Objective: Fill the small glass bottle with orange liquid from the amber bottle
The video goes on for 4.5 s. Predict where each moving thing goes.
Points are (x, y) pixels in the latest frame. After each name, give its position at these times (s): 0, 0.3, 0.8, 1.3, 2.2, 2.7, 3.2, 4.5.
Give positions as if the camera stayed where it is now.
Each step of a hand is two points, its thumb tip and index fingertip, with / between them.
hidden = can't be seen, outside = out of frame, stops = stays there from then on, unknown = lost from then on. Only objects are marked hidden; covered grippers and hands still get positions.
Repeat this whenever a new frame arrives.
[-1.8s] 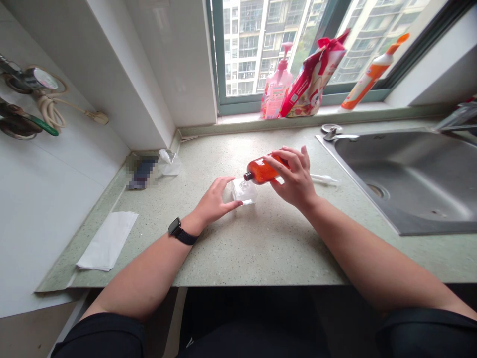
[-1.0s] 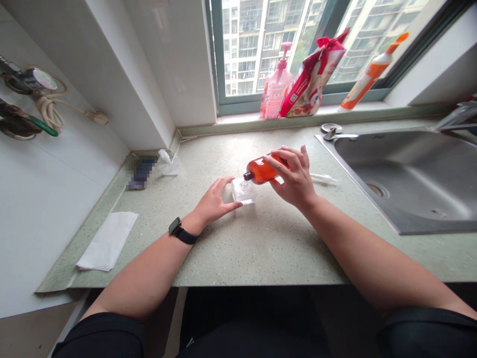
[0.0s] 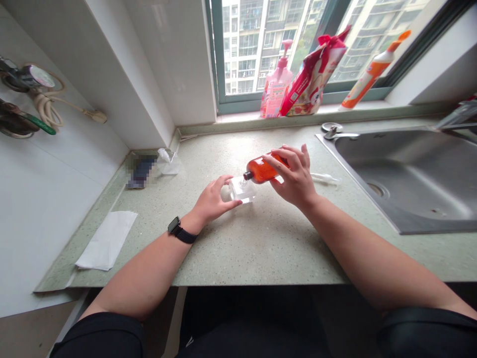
amber bottle: (266, 167) (266, 167) (266, 167) (266, 167) (265, 167) (285, 151) (275, 160) (274, 160)
right hand: (272, 174)/(263, 156) (272, 175)/(262, 156) (273, 175)/(262, 156) (273, 175)/(262, 156) (264, 179)/(265, 153) (276, 165)/(289, 140) (267, 171)/(277, 151) (318, 176)/(318, 167)

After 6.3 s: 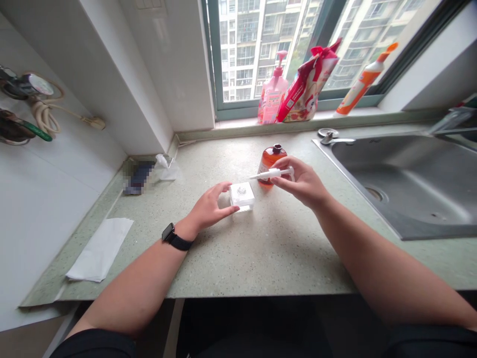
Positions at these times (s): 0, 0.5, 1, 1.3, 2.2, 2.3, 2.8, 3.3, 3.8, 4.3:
white pump dispenser head: (273, 174) (270, 180) (262, 182) (276, 170) (319, 160) (320, 167) (321, 182) (328, 186) stops
left hand: (238, 209)/(233, 186) (240, 212)/(236, 188) (244, 214)/(240, 190) (243, 215)/(238, 191) (239, 210)/(233, 188) (238, 209)/(233, 187) (238, 210)/(232, 186) (195, 173)/(193, 168) (115, 212)/(114, 206) (104, 226)/(113, 221)
right hand: (269, 180)/(273, 172) (265, 187)/(267, 179) (256, 192)/(254, 181) (271, 179)/(271, 167) (314, 169)/(309, 160) (318, 173)/(316, 166) (324, 187)/(316, 178) (271, 191)/(277, 199) (260, 201)/(273, 206) (260, 201)/(270, 205)

